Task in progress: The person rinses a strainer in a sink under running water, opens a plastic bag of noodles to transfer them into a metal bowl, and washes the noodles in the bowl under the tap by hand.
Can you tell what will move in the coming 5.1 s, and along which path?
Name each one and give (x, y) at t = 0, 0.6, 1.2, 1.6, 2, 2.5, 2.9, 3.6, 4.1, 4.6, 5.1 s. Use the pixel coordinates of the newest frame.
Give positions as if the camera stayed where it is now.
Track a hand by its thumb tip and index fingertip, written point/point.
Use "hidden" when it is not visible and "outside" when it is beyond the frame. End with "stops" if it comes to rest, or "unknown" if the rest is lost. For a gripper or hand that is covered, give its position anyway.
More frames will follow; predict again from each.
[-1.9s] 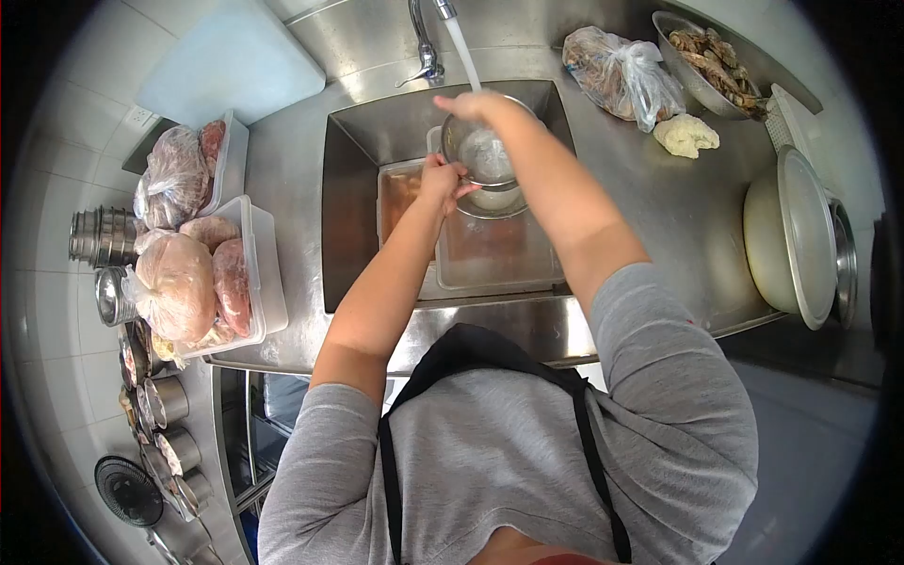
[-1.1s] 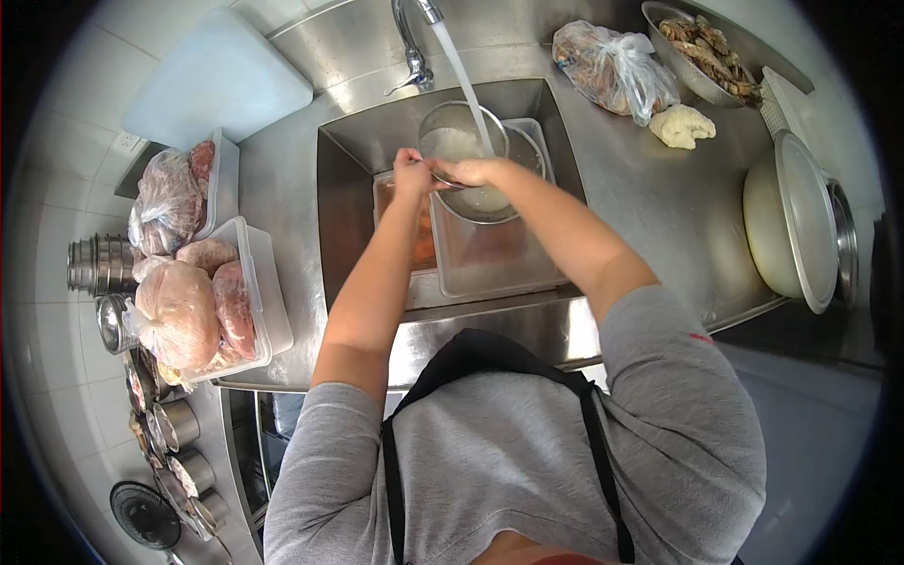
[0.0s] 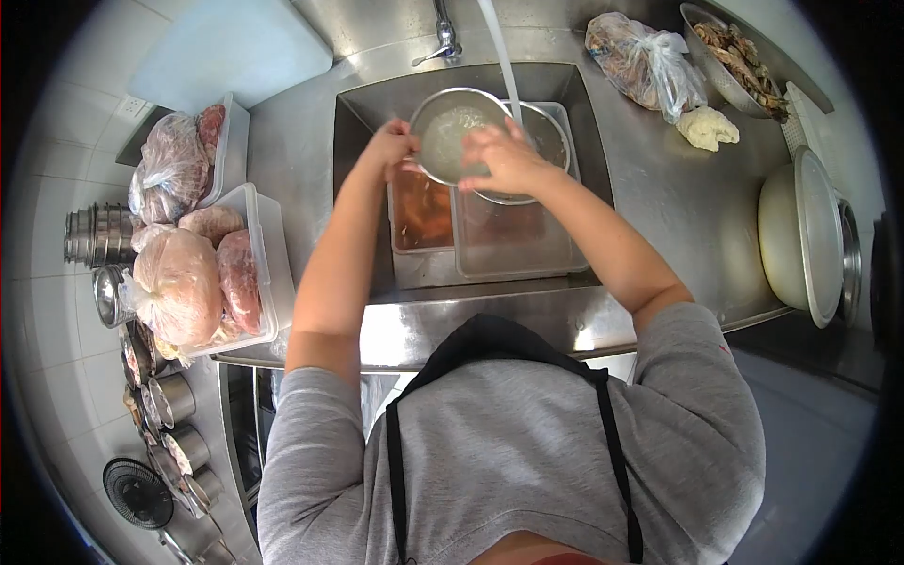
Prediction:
small stainless steel pot: (460, 137) (384, 227) (472, 120) (509, 116) (496, 131) (503, 131) (497, 140) (492, 132) (508, 165) (520, 163) (498, 129)
left hand: (422, 145)/(411, 132) (355, 274)/(357, 268) (451, 127)/(400, 95) (482, 125)/(452, 120) (465, 123)/(454, 114) (495, 120)/(444, 119) (463, 143)/(461, 112) (458, 146)/(453, 113) (499, 154)/(509, 145) (500, 142)/(506, 131) (503, 176)/(500, 171)
right hand: (472, 205)/(476, 178) (430, 236)/(426, 187) (500, 143)/(496, 135) (528, 142)/(541, 107) (499, 177)/(507, 163) (479, 145)/(481, 145) (492, 180)/(498, 176) (512, 185)/(508, 173) (536, 192)/(527, 193) (539, 185)/(524, 182) (529, 177)/(517, 175)

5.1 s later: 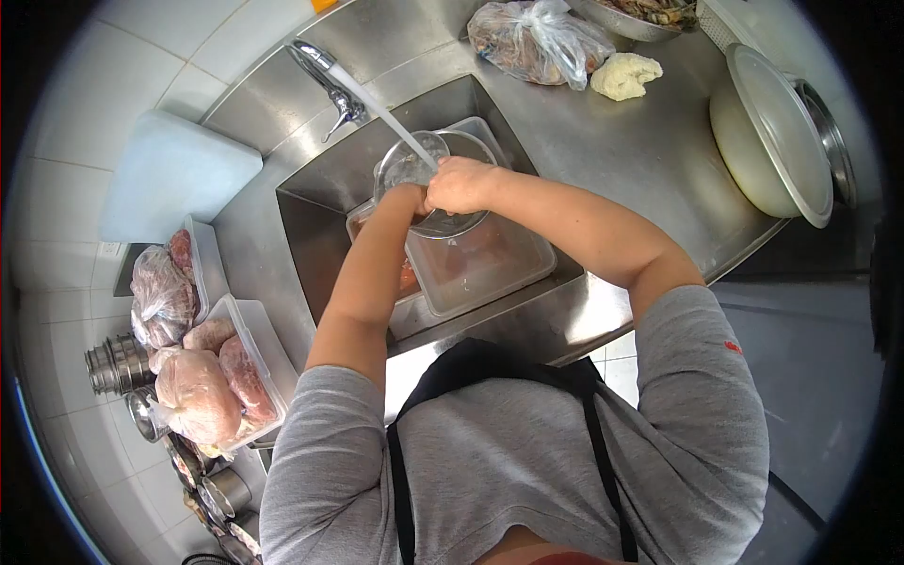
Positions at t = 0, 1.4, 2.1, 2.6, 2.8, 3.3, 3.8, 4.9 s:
small stainless steel pot: (414, 172) (419, 170) (418, 150) (418, 160) (420, 157) (420, 162) (411, 159) (427, 173)
left hand: (439, 211)/(437, 207) (380, 132)/(391, 140) (445, 188)/(445, 184) (407, 195)/(377, 181) (406, 193)/(372, 172) (390, 182)/(370, 151) (378, 176)/(364, 153) (394, 199)/(381, 164)
right hand: (451, 209)/(442, 210) (401, 126)/(403, 113) (438, 139)/(470, 140) (443, 167)/(469, 142) (431, 188)/(429, 159) (414, 213)/(404, 207) (387, 199)/(394, 200) (418, 217)/(419, 218)

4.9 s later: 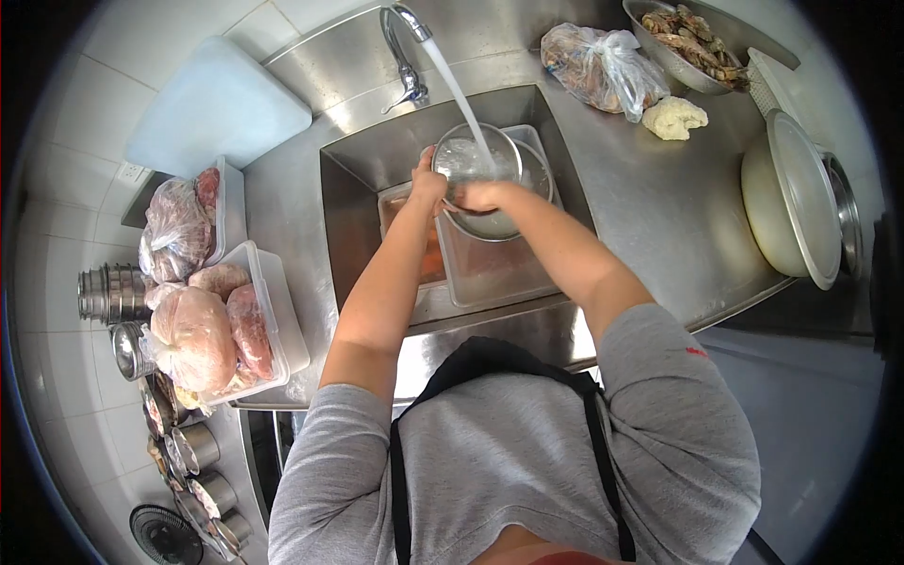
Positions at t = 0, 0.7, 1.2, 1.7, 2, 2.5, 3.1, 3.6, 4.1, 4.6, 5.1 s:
small stainless steel pot: (477, 167) (476, 180) (451, 186) (398, 226) (362, 278) (574, 177) (668, 225) stops
clear plastic bag of yellow noodles: hidden hidden hidden (192, 386) (192, 386) (192, 386) (192, 386) (192, 386) (189, 390) (167, 446) (224, 444)
chrome faucet lever: (403, 100) (403, 100) (407, 80) (414, 91) stops
dark gray bin with plastic scraps: hidden hidden hidden hidden (325, 484) (325, 484) (325, 484) (325, 482) (303, 477) (303, 477) hidden
left hand: (440, 184)/(434, 148) (463, 203)/(447, 193) (432, 209)/(424, 201) (371, 242)/(357, 236) (350, 308)/(341, 301) (427, 496)/(414, 492) (397, 507)/(401, 511) (322, 507)/(338, 494) (307, 496)/(313, 498) (325, 506)/(326, 500) (232, 502)/(190, 492)
right hand: (459, 207)/(458, 208) (429, 149)/(440, 151) (398, 67)/(393, 74) (416, 249)/(407, 183) (409, 266)/(378, 247) (592, 134)/(610, 109) (493, 207)/(498, 152) (209, 454)/(193, 451) (181, 393)/(176, 393) (134, 446)/(129, 443) (173, 457)/(157, 446)

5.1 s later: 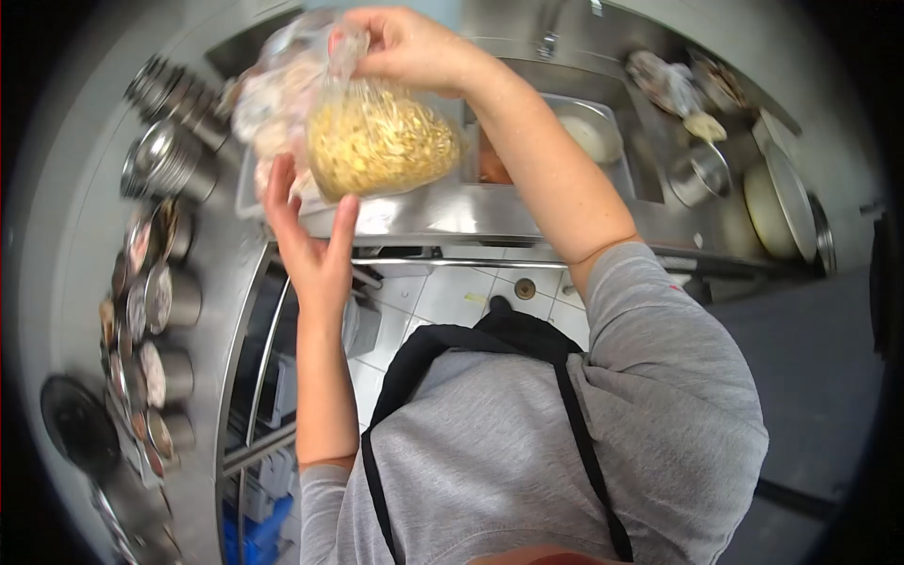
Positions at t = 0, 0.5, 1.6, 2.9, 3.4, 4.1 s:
clear plastic bag of yellow noodles: (379, 137) (627, 131) (611, 134) (687, 127) (684, 135) (682, 135)
left hand: (348, 196)/(281, 157) (618, 96)/(622, 88) (623, 101)/(615, 94) (692, 101)/(698, 94) (703, 116)/(703, 110) (696, 131)/(692, 128)
right hand: (341, 78)/(327, 58) (639, 105)/(638, 86) (616, 90)/(617, 83) (709, 107)/(709, 100) (708, 103)/(706, 98) (704, 109)/(704, 108)

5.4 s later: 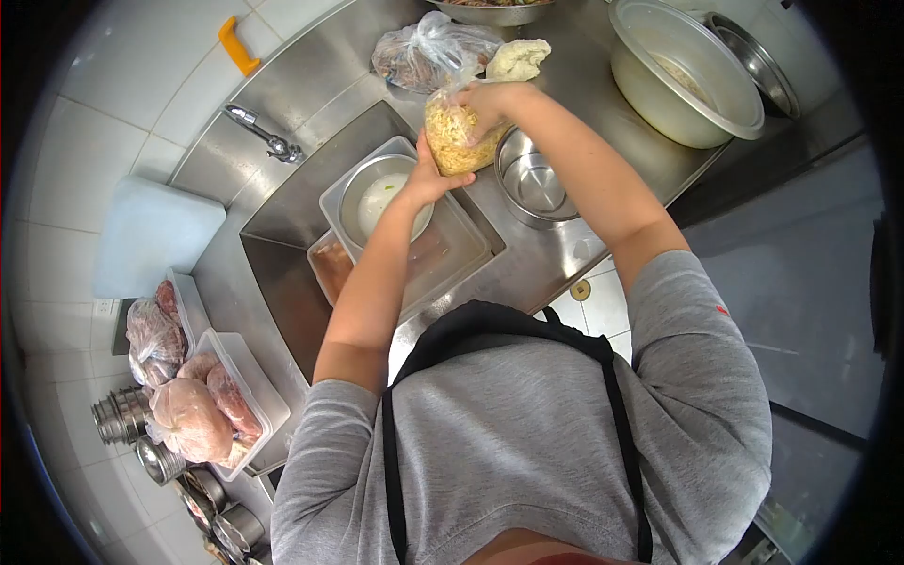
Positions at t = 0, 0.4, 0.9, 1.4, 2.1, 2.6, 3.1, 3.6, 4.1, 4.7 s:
left hand: (474, 171)/(427, 127) (456, 156)/(427, 131) (428, 137)/(421, 124) (451, 91)/(444, 80) (437, 88)/(429, 87) (432, 94)/(432, 97) (448, 104)/(447, 106) (450, 95)/(438, 80) (446, 93)/(437, 86) (436, 102)/(436, 105)
right hand: (478, 145)/(449, 106) (452, 120)/(432, 86) (459, 133)/(444, 102) (484, 88)/(470, 85) (452, 91)/(448, 81) (446, 86)/(444, 83) (458, 66)/(454, 61) (431, 67)/(441, 66) (451, 86)/(445, 81) (441, 72)/(444, 70)

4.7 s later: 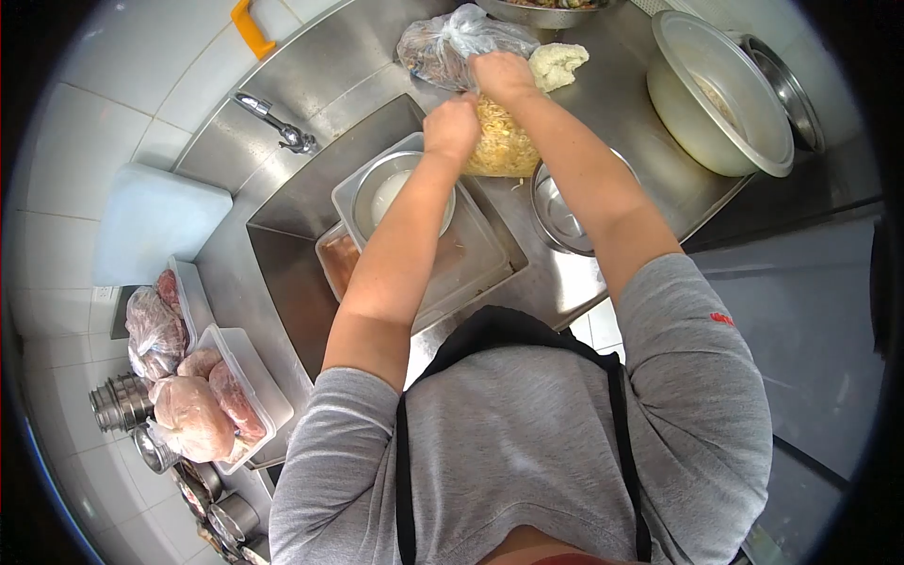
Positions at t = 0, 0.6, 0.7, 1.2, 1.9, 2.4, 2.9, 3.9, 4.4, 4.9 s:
clear plastic bag of yellow noodles: (501, 138) (502, 134) (503, 133) (505, 137) (505, 129) (488, 115) (480, 124) (483, 114) (485, 106) (489, 116)
left hand: (469, 106)/(468, 108) (482, 106)/(485, 97) (482, 103)/(479, 94) (492, 113)/(463, 120) (490, 146)/(473, 155) (498, 164)/(486, 164) (439, 92)/(429, 65) (511, 135)/(504, 134) (509, 156)/(502, 151) (495, 161)/(496, 146)
right hand: (475, 72)/(478, 69) (470, 55)/(481, 56) (472, 55)/(485, 56) (483, 44)/(491, 48) (487, 21)/(497, 32) (442, 50)/(444, 53) (491, 75)/(500, 54) (500, 38)/(498, 34) (504, 21)/(503, 32) (476, 27)/(486, 26)

